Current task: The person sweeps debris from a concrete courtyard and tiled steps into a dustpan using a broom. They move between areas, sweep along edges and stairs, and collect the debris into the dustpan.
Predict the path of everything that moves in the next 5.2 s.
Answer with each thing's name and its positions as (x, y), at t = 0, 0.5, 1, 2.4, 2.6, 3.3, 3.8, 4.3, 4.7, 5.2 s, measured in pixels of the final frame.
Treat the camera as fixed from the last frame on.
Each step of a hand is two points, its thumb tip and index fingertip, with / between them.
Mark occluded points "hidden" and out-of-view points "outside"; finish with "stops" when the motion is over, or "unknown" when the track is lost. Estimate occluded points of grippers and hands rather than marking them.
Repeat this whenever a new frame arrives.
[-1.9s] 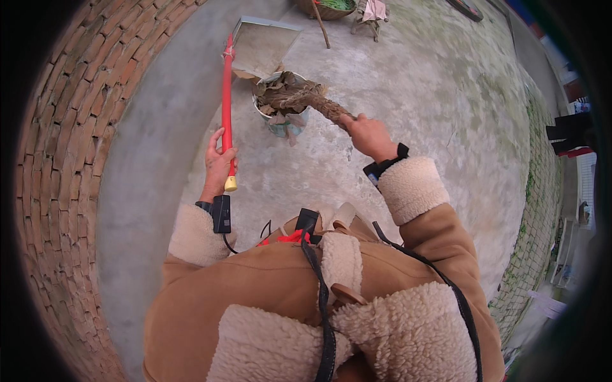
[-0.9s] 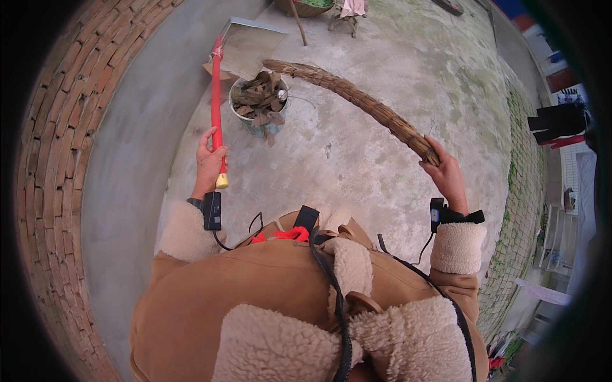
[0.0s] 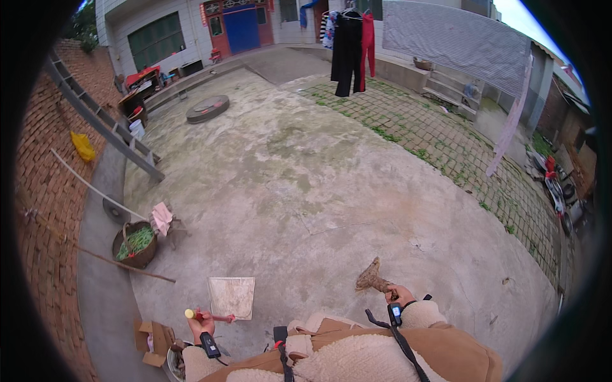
straw hand broom: (375, 280) (398, 141) (416, 136) (502, 178) (513, 201) (540, 234) (550, 256) (550, 243) (548, 214) (554, 201)
metal dustpan with long red handle: (230, 300) (270, 214) (306, 141) (460, 140) (486, 159) (540, 201) (556, 216) (552, 219) (549, 209) (547, 188)
large dry leaf with long stem: (507, 282) (507, 282) (507, 282) (507, 282) (507, 282) (507, 282) (507, 282) (507, 282) (526, 245) (546, 187)
small narrow dry leaf: (493, 319) (493, 319) (493, 319) (493, 319) (493, 319) (493, 319) (493, 319) (518, 278) (534, 240) (546, 190)
left hand: (190, 308)/(194, 308) (239, 184)/(242, 191) (289, 129)/(286, 136) (461, 120)/(458, 120) (489, 139)/(488, 139) (542, 192)/(541, 192) (556, 207)/(555, 206) (552, 213)/(551, 212) (547, 205)/(547, 205) (544, 181)/(543, 180)
right hand: (388, 285)/(389, 288) (406, 166)/(405, 169) (415, 144)/(414, 146) (496, 180)/(496, 181) (507, 200)/(507, 201) (536, 232)/(536, 233) (548, 252)/(547, 253) (547, 237)/(547, 240) (553, 219)/(552, 222) (560, 209)/(559, 211)

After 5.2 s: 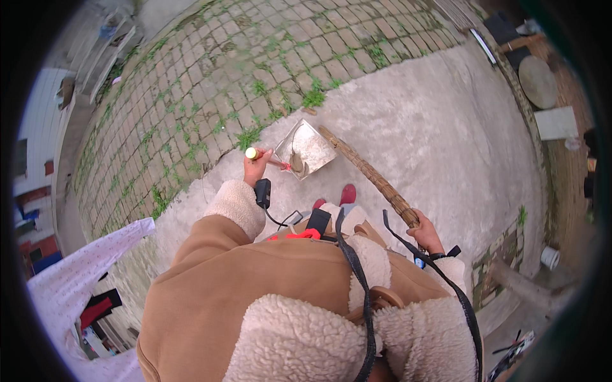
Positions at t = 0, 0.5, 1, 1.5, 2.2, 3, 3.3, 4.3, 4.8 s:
straw hand broom: (368, 172) (265, 62) outside (129, 17) (106, 37) (80, 61) (77, 61) (72, 69) (70, 74)
metal dustpan with long red handle: (303, 150) (206, 136) (141, 128) (118, 98) (90, 92) (77, 92) (72, 93) (64, 83) (63, 87)
large dry leaf with long stem: (296, 162) (210, 151) (143, 136) (123, 95) (92, 90) (78, 90) (73, 92) (64, 84) (63, 88)
small narrow dry leaf: (305, 170) hidden hidden hidden hidden hidden hidden (65, 82) (63, 87)
left hand: (271, 155)/(266, 157) (166, 153)/(168, 159) (118, 139)/(120, 143) (95, 130)/(98, 131) (76, 111)/(77, 111) (66, 107)/(66, 108) (63, 105)/(64, 106) (59, 91)/(59, 92) (60, 90)/(60, 91)
right hand: (409, 234)/(412, 212) (324, 96)/(322, 80) (153, 9)/(159, 8) (133, 22)/(134, 23) (108, 38)/(110, 38) (83, 60)/(83, 59) (81, 63)/(82, 61) (76, 65)/(76, 63) (71, 67)/(71, 66)

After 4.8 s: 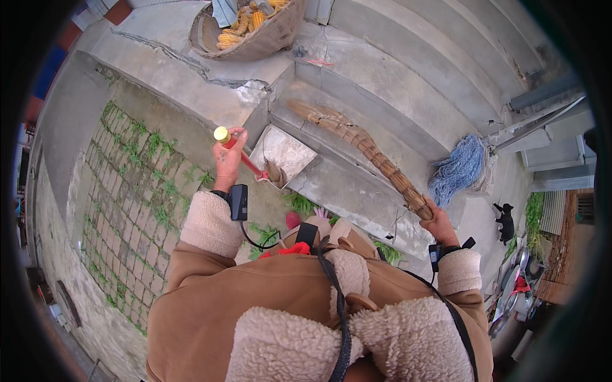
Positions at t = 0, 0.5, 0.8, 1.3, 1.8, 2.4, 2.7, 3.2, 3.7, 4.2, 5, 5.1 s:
straw hand broom: (367, 148) (341, 155) (375, 128) (445, 121) (441, 105) (411, 149) (409, 159) (388, 157) (372, 147) (372, 131) (429, 62) (456, 60)
metal dustpan with long red handle: (280, 157) (279, 145) (290, 140) (303, 136) (315, 143) (317, 141) (318, 137) (304, 143) (288, 144) (290, 146) (292, 83) (321, 58)
large dry leaf with long stem: (273, 172) (273, 158) (284, 153) (296, 149) (309, 156) (311, 151) (313, 150) (299, 161) (279, 157) (283, 162) (275, 102) (304, 73)
small narrow dry leaf: (283, 177) (290, 164) (293, 157) (305, 153) (318, 160) (320, 156) (313, 157) (300, 159) (287, 161) (294, 165) (290, 111) (321, 82)
red and blue string scrap: (309, 58) (309, 58) (309, 58) (309, 58) (309, 58) (335, 55) (303, 82) (303, 82) (303, 82) (290, 79) (284, 87) (284, 87)
left hand: (246, 135)/(243, 131) (251, 121)/(247, 119) (259, 116)/(255, 115) (270, 112)/(264, 110) (274, 115)/(269, 115) (278, 111)/(275, 110) (274, 111)/(271, 110) (272, 123)/(268, 124) (273, 132)/(268, 138) (244, 135)/(239, 144) (132, 61)/(132, 83) (134, 28)/(136, 52)
right hand: (420, 222)/(423, 196) (418, 216)/(410, 187) (438, 217)/(438, 186) (464, 211)/(473, 187) (464, 192)/(472, 168) (443, 243)/(450, 218) (426, 247)/(434, 224) (443, 246)/(444, 213) (426, 239)/(431, 210) (438, 213)/(438, 183) (470, 173)/(479, 148) (484, 164)/(493, 142)

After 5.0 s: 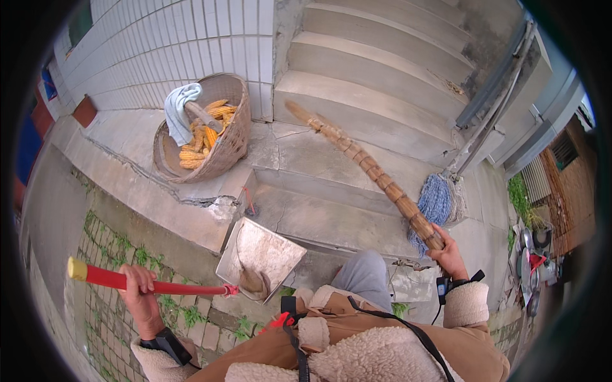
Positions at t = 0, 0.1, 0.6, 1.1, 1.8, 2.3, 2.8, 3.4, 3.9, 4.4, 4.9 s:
straw hand broom: (369, 166) (394, 149) (449, 121) (422, 84) (382, 38) (369, 31) (376, 36) (435, 43) (477, 44) (457, 61) (455, 53)
metal dustpan with long red handle: (258, 260) (274, 230) (359, 116) (396, 52) (336, 29) (325, 35) (333, 35) (350, 43) (355, 43) (358, 43) (348, 44)
large dry leaf with long stem: (251, 280) (265, 250) (355, 127) (395, 56) (336, 36) (321, 42) (333, 43) (351, 56) (354, 53) (358, 58) (347, 61)
small narrow dry leaf: (265, 285) (280, 254) (365, 131) (402, 60) (342, 37) hidden hidden hidden hidden hidden hidden
left hand: (127, 266)/(135, 283) (116, 243)/(128, 263) (244, 23)/(243, 41) outside outside/(300, 1) (309, 5)/(306, 12) (313, 1)/(310, 8) outside/(315, 6) outside/(311, 4) outside/(314, 2) (310, 1)/(304, 9)
right hand: (429, 254)/(432, 226) (440, 238)/(445, 212) (459, 179)/(466, 166) (467, 141)/(466, 126) (427, 69)/(423, 59) (415, 60)/(411, 50) (447, 78)/(433, 61) (487, 105)/(484, 92) (498, 96)/(500, 94) (474, 115)/(474, 114) (466, 109)/(466, 109)

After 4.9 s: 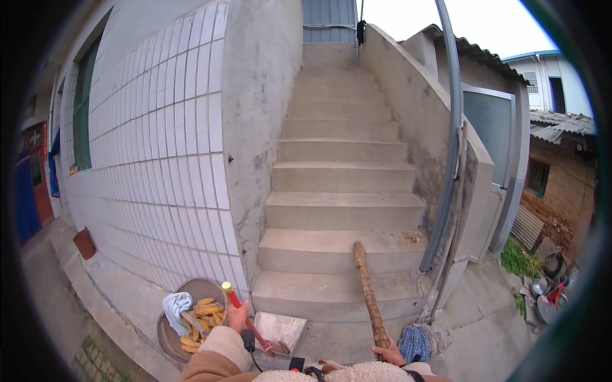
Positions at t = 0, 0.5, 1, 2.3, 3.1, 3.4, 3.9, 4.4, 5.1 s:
straw hand broom: (369, 294) (359, 301) (352, 313) (348, 323) (350, 339) (347, 347) outside outside (115, 338)
metal dustpan with long red handle: (277, 333) (264, 337) (261, 339) (262, 350) outside outside outside hidden hidden
large dry leaf with long stem: (277, 348) (265, 353) (260, 354) (264, 365) outside outside outside hidden hidden
left hand: (247, 301)/(245, 306) (239, 309)/(238, 315) (238, 310)/(236, 314) (239, 337)/(239, 344) outside outside unknown
right hand: (372, 349)/(380, 339) (359, 355)/(366, 348) (355, 361)/(362, 352) (351, 366)/(352, 367) (351, 370)/(351, 370) (346, 374)/(345, 373) outside outside (110, 353)/(111, 354)

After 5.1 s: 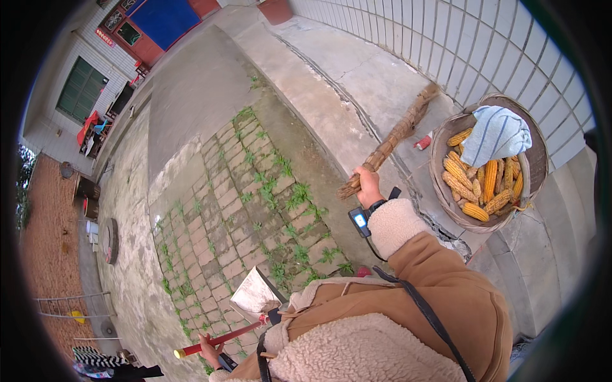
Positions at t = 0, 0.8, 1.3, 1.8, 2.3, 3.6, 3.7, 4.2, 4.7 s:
straw hand broom: (394, 138) (312, 73) (282, 35) (255, 26) (245, 41) (213, 20) (216, 19) (230, 15) (235, 11)
metal dustpan with long red handle: (256, 296) (200, 157) (203, 93) (203, 73) (198, 56) (191, 40) (194, 39) (206, 35) (210, 30)
large dry leaf with long stem: (270, 306) (204, 165) (205, 97) (203, 77) (196, 59) (189, 42) (193, 41) (204, 37) (207, 32)
left hand: (197, 333)/(202, 335) (161, 171)/(164, 176) (165, 104)/(167, 109) (177, 76)/(178, 81) (181, 59)/(180, 60) (180, 42)/(179, 43) (182, 41)/(181, 42) (190, 34)/(190, 36) (193, 29)/(193, 31)
right hand: (355, 169)/(358, 170) (285, 92)/(289, 94) (260, 49)/(263, 51) (245, 42)/(247, 42) (243, 47)/(243, 48) (207, 29)/(209, 29) (211, 27)/(213, 27) (221, 23)/(224, 23) (230, 18)/(231, 18)

